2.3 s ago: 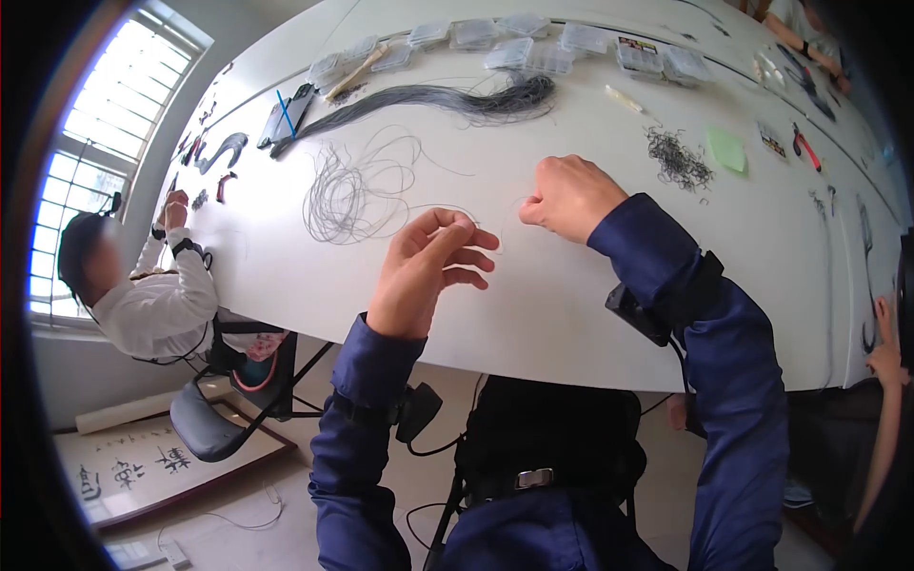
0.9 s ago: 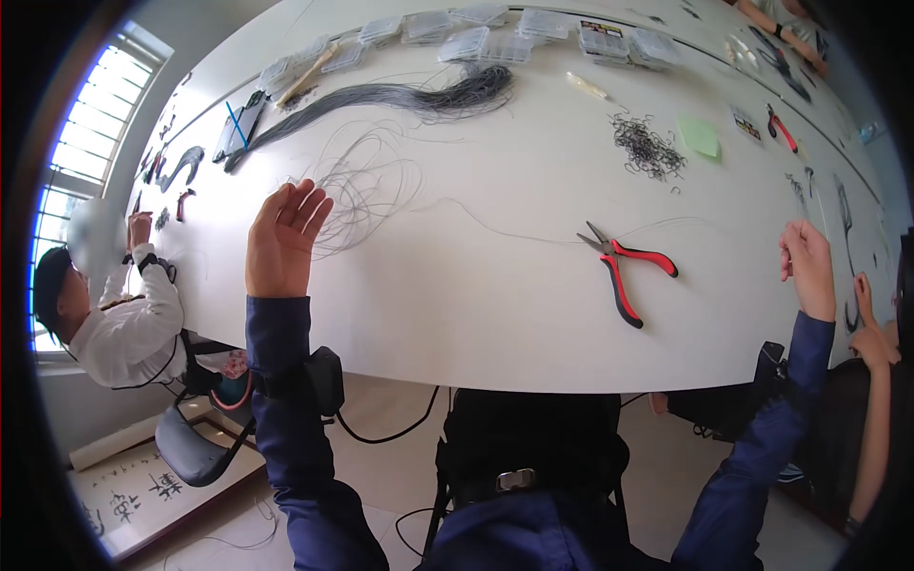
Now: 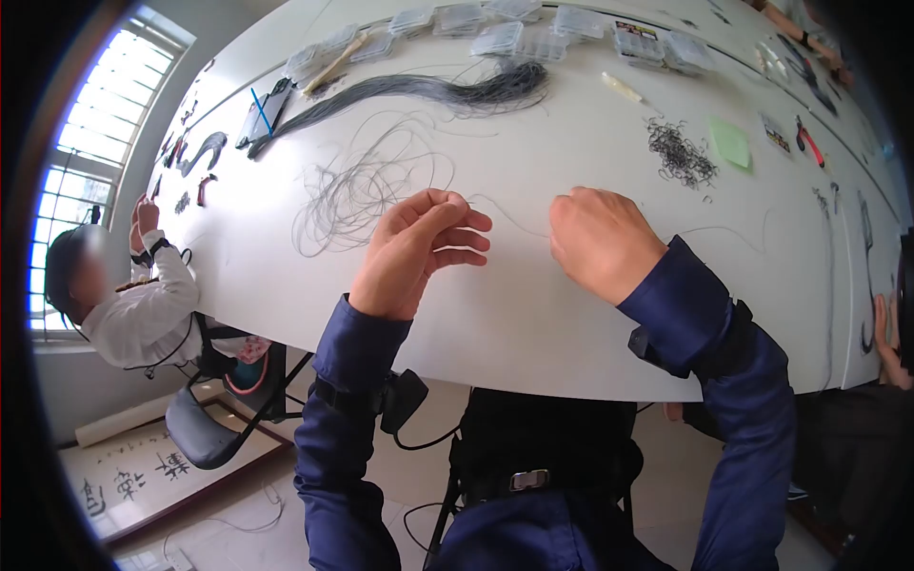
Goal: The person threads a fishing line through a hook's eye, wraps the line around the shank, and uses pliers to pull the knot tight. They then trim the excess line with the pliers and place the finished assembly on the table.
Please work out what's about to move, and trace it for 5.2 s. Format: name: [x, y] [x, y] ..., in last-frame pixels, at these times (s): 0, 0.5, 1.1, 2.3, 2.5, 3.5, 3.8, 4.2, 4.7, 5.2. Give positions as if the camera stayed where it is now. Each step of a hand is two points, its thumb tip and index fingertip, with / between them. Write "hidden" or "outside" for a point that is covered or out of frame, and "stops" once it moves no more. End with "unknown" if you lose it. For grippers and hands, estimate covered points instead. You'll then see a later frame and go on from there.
single strand of fishing line: [528, 231] [550, 228] [650, 194] [747, 222] [746, 222] [740, 215] [739, 214] [739, 214] [736, 211] [766, 239]
single small fishing hook: hidden hidden hidden [632, 168] [633, 170] [627, 164] [624, 160] [626, 159] [622, 162] [559, 197]
left hand: [457, 203]/[467, 211] [498, 232]/[503, 242] [630, 169]/[636, 184] [622, 167]/[625, 178] [623, 172]/[624, 181] [614, 167]/[622, 169] [612, 164]/[620, 166] [614, 163]/[623, 165] [611, 159]/[620, 170] [650, 208]/[644, 223]
right hand: [565, 241]/[577, 232] [590, 244]/[604, 240] [651, 156]/[629, 172] [658, 174]/[643, 185] [649, 172]/[638, 181] [647, 168]/[635, 175] [642, 169]/[627, 176] [645, 165]/[630, 178] [635, 170]/[620, 189] [671, 195]/[665, 199]

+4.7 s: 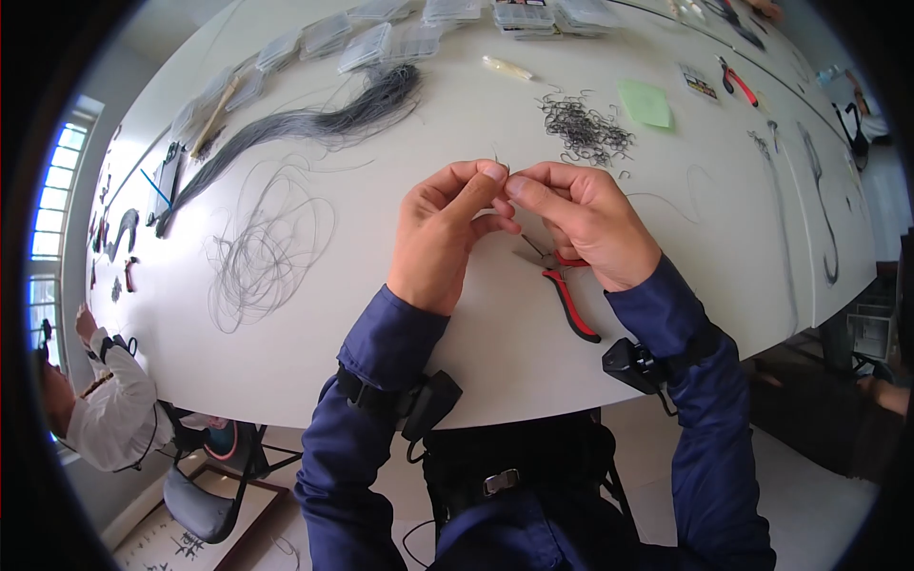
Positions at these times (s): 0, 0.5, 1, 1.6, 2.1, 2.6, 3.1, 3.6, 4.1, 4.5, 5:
single strand of fishing line: [657, 197] [700, 220] [636, 223] [619, 196] [597, 291] [584, 242] [566, 188] [519, 235] [532, 184] [526, 198] [488, 221]
single small fishing hook: [504, 167] [434, 231] [372, 294] hidden hidden hidden hidden hidden hidden hidden hidden
black folding chair: [524, 482] [524, 482] [524, 482] [550, 453] [583, 449] [616, 444] [649, 437] [633, 440] [616, 443] stops
left hand: [490, 168]/[505, 176] [542, 222]/[541, 237] [361, 304]/[376, 309] [344, 297]/[354, 302] [322, 306]/[327, 302] unknown
right hand: [518, 177]/[506, 201] [561, 207]/[558, 207] [700, 402]/[685, 406] [593, 423]/[589, 407] [611, 390]/[611, 393] unknown

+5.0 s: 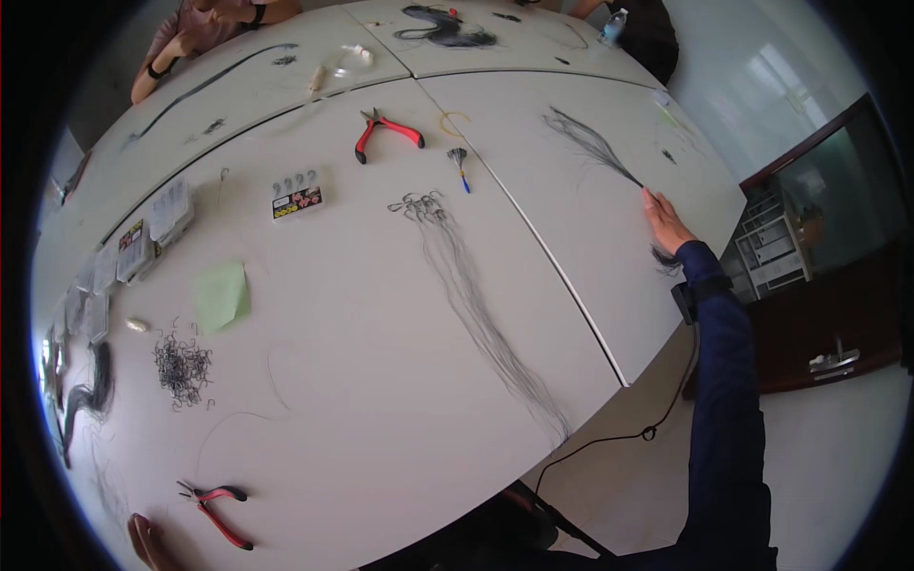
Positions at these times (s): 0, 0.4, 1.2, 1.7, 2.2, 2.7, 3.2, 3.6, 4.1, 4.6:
single strand of fishing line: [230, 415] [228, 412] [229, 402] [230, 399] [222, 406] [218, 420] [209, 434] [195, 456] stops
pile of loose fishing hooks: [181, 367] [181, 367] [181, 367] [181, 367] [181, 367] [181, 367] [181, 367] [181, 367] [180, 348] [225, 338]
green paper note: [221, 295] [221, 295] [221, 295] [221, 295] [221, 295] [221, 295] [221, 295] [221, 295] [221, 295] [229, 276]
bunch of lines with tied hooks: [471, 307] [471, 307] [477, 277] [510, 273] [471, 261] [534, 307] [540, 334] [487, 256] stops
left hand: [135, 519]/[140, 517] [138, 518]/[142, 517] [137, 519]/[140, 516] [137, 518]/[141, 520] [134, 524]/[137, 521] [148, 518]/[155, 519] [151, 520]/[158, 520] stops
right hand: [646, 206]/[645, 189] [656, 215]/[655, 194] [496, 368]/[463, 324] [529, 338]/[507, 287] [479, 378]/[451, 319] [431, 272]/[419, 224] [396, 287]/[381, 238] [165, 415]/[142, 364] [176, 406]/[158, 364] [211, 389]/[191, 345]

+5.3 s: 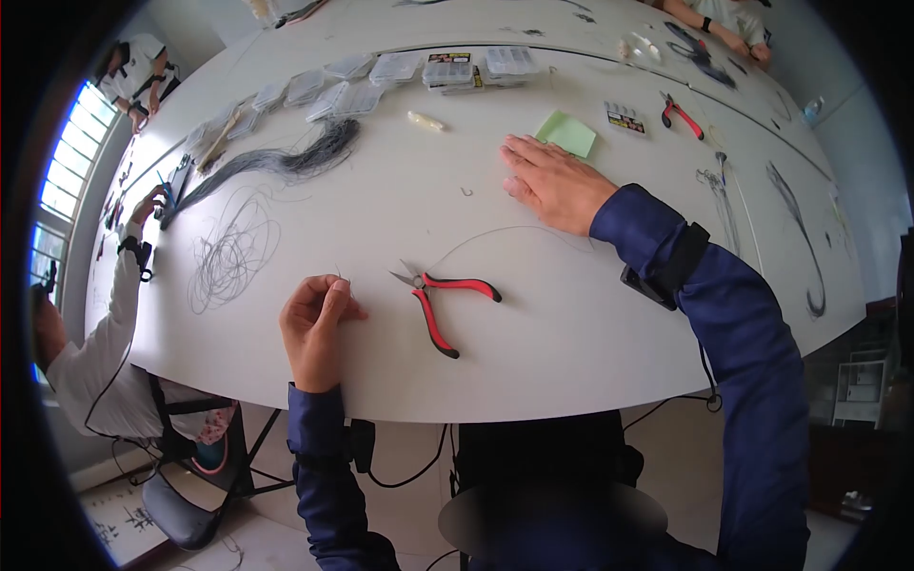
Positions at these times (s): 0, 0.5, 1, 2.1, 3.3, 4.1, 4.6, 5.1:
single strand of fishing line: [497, 230] [497, 230] [504, 224] [477, 214] [543, 232] [576, 237] [565, 231] [655, 232]
pile of loose fishing hooks: [540, 157] [557, 166] [548, 177] stops
black folding chair: [550, 468] [550, 468] [550, 468] [603, 475] [584, 473] stops
left hand: [341, 281]/[345, 288] [341, 282]/[346, 290] [332, 283]/[335, 286] [352, 308]/[361, 305] [402, 320]/[412, 317] [537, 286]/[540, 291] [472, 291]/[472, 293] [614, 283]/[607, 280]
right hand: [504, 188]/[500, 152] [529, 217]/[521, 184] [590, 212]/[589, 206] [634, 435]/[639, 416] [748, 407]/[748, 396] [720, 323]/[721, 305] [609, 294]/[597, 251] [684, 280]/[681, 247]

